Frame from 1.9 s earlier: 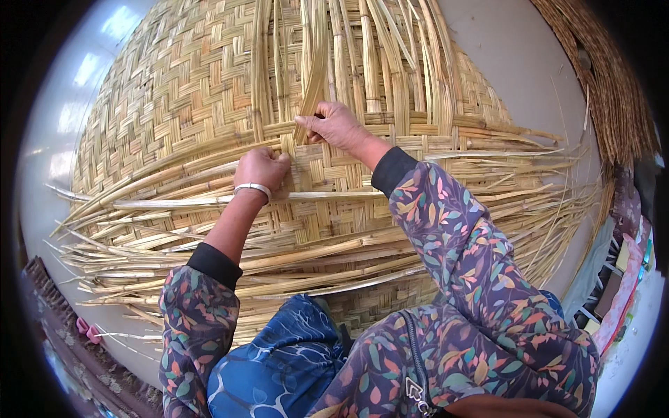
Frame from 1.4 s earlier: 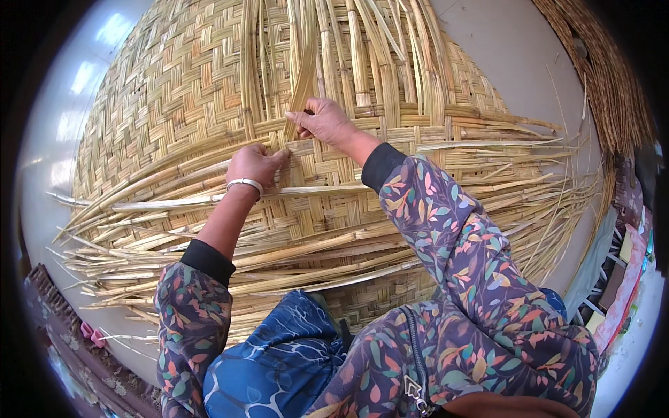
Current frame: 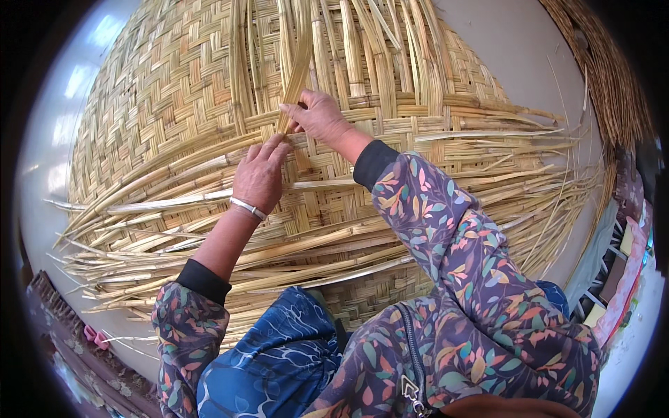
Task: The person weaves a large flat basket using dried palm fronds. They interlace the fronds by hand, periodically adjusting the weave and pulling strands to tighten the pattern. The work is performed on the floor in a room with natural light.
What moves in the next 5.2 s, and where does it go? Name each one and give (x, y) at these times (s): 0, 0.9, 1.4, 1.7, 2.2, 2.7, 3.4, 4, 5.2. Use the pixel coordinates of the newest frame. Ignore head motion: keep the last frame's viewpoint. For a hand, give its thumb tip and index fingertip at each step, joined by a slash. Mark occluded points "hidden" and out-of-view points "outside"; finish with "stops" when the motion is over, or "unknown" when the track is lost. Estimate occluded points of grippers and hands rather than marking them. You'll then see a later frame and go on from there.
slender pale yellow palm frond: (308, 185) (308, 185) (308, 185) (308, 185) (308, 185) (308, 185) hidden hidden (340, 162)
broad flat tan palm frond: (300, 61) (280, 60) (269, 51) (267, 53) (268, 53) (298, 55) (298, 55) (298, 55) hidden
left hand: (274, 167)/(287, 148) (265, 116)/(263, 110) (281, 70)/(278, 71) (277, 85)/(269, 89) (279, 93)/(274, 91) (301, 113)/(295, 113) (374, 158)/(370, 156) (370, 159)/(364, 162) (301, 180)/(282, 181)
right hand: (281, 106)/(287, 111) (275, 119)/(285, 115) (274, 97)/(277, 97) (275, 107)/(280, 101) (285, 99)/(289, 100) (350, 95)/(338, 96) (407, 123)/(402, 133) (403, 127)/(399, 136) (391, 166)/(398, 160)

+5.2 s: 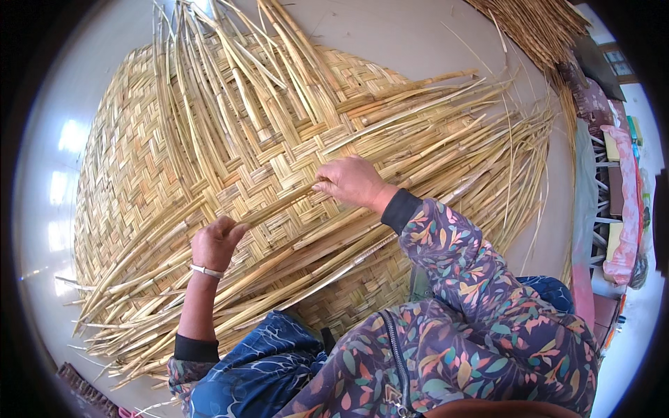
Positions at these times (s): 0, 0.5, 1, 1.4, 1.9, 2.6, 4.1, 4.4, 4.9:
long golden palm frond: hidden hidden hidden hidden (434, 101) (416, 95) (539, 56) (552, 34) outside
slender pale yellow palm frond: (280, 204) (311, 192) (352, 196) (360, 201) (370, 203) (428, 143) (610, 163) stops
left hand: (245, 227)/(232, 232) (240, 223)/(226, 230) (239, 234)/(228, 236) (242, 238)/(232, 238) (238, 233)/(233, 236) (231, 245)/(225, 247) (218, 234)/(214, 231) (221, 155)/(215, 144) outside
right hand: (317, 189)/(324, 181) (317, 183)/(329, 176) (326, 190)/(332, 183) (331, 195)/(335, 186) (367, 133)/(366, 138) (409, 88)/(408, 93) (553, 50)/(546, 48) (542, 20)/(528, 16) (453, 7)/(432, 4)

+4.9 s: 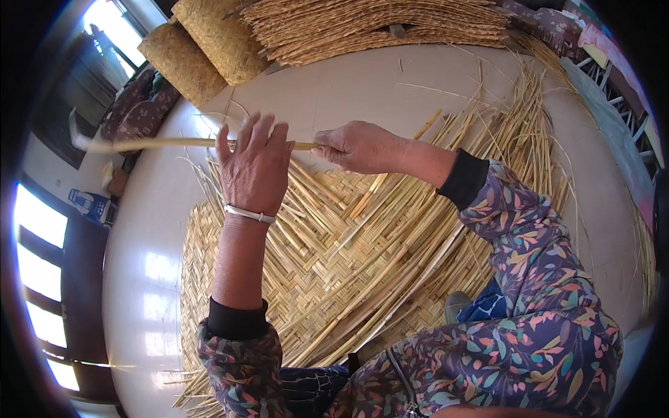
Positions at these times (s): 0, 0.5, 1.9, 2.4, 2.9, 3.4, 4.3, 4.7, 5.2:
long golden palm frond: (303, 146) (309, 183) (256, 269) (280, 295) (279, 284) (287, 260) (304, 246) (307, 263) (312, 268)
left hand: (289, 147)/(285, 127) (298, 189)/(297, 184) (281, 164)/(289, 162) (297, 173)/(304, 174) (300, 225)/(298, 234) (302, 235)/(299, 242) (274, 280)/(271, 287) (267, 300)/(264, 306) (269, 305)/(269, 307)
right hand: (321, 152)/(318, 148) (323, 183)/(326, 176) (318, 123)/(316, 103) (302, 192)/(297, 198) (331, 148)/(329, 153) (344, 135)/(341, 134) (429, 112)/(431, 111) (455, 120)/(458, 122) (456, 120)/(461, 122)

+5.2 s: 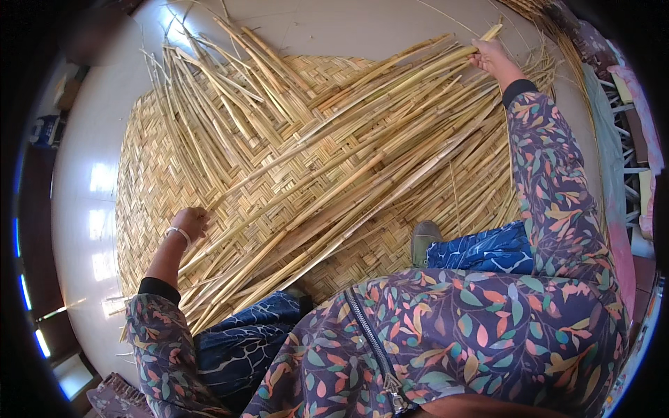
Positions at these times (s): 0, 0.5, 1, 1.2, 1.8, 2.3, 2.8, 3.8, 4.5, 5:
long golden palm frond: (261, 170) (279, 160) hidden hidden hidden hidden hidden (254, 200) (233, 202) (230, 205)
long whitish palm frond: (341, 239) (341, 239) (341, 239) (404, 194) (389, 154) (261, 163) (232, 203) hidden hidden hidden
left hand: (207, 217)/(207, 220) (229, 212)/(228, 198) (313, 268)/(301, 257) (316, 270)/(305, 259) (290, 222)/(292, 240) (239, 198)/(231, 202) (234, 230)/(231, 226) (235, 218)/(232, 221) (205, 222)/(200, 224) (204, 223)/(200, 225)
right hand: (469, 37)/(472, 43) (449, 94)/(460, 99) (414, 183)/(411, 194) (410, 170)/(405, 182) (420, 96)/(414, 102) (333, 126)/(332, 106) (316, 148)/(321, 147) (287, 193)/(298, 187) (296, 192)/(304, 187) (311, 197)/(322, 196)

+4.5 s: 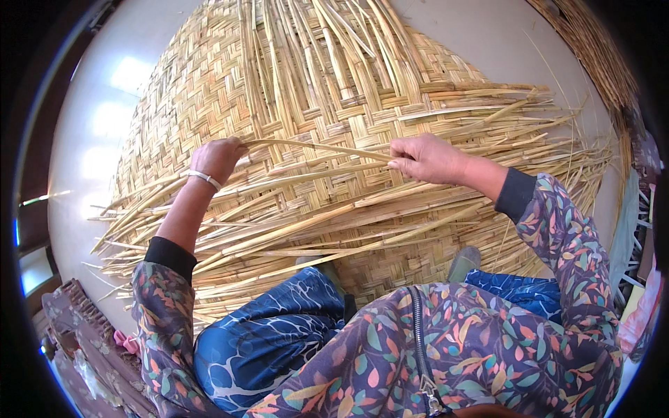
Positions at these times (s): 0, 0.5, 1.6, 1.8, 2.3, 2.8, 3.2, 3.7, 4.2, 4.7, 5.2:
long golden palm frond: (282, 142) (276, 146) (280, 138) (284, 131) (297, 122) (279, 82) (335, 104) (295, 38) (281, 37) (291, 27) (261, 65)
pair of tan palm fronds: (251, 73) (251, 73) (251, 73) (251, 73) (251, 73) (251, 73) (251, 73) (251, 73) (234, 58) (241, 41) (232, 46)
left hand: (246, 149)/(237, 150) (242, 150)/(233, 151) (221, 138)/(213, 140) (221, 139)/(214, 139) (204, 138)/(196, 141) (183, 34)/(180, 33) (254, 33)/(240, 13) (264, 98)/(259, 106) (232, 58)/(254, 63) (263, 54)/(276, 70) (248, 58)/(258, 61)
right hand: (391, 166)/(397, 165) (407, 179)/(416, 184) (441, 185)/(447, 188) (455, 171)/(461, 174) (471, 168)/(476, 173) (427, 237)/(423, 228) (372, 185)/(374, 179) (313, 87)/(316, 78) (305, 81)/(310, 75) (307, 76)/(304, 73) (298, 84)/(290, 85)

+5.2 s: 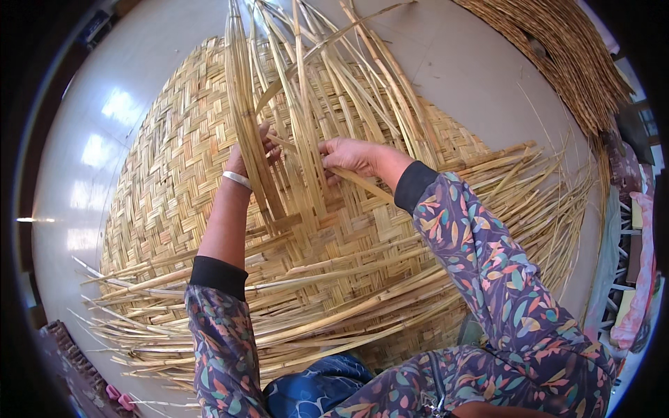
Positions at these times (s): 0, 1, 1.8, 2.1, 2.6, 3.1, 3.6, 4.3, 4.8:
long golden palm frond: (272, 138) (232, 217) (214, 228) (200, 236) (201, 237) (213, 224) (237, 211) (287, 192) (294, 201)
pair of tan palm fronds: (244, 115) (256, 140) stops
left hand: (257, 127)/(266, 130) (171, 207)/(177, 215) (155, 221)/(157, 232) (128, 263)/(140, 257) (112, 281)/(125, 283) (116, 268)/(127, 266) (123, 250)/(132, 250) (253, 201)/(244, 207) (257, 211)/(247, 216)
right hand: (314, 166)/(304, 164) (331, 177)/(341, 178) (336, 178)/(346, 174) (335, 178)/(345, 177) (335, 177)/(346, 176) (336, 176)/(350, 175) (354, 168)/(365, 169) (333, 175)/(347, 172) (336, 188)/(348, 186)

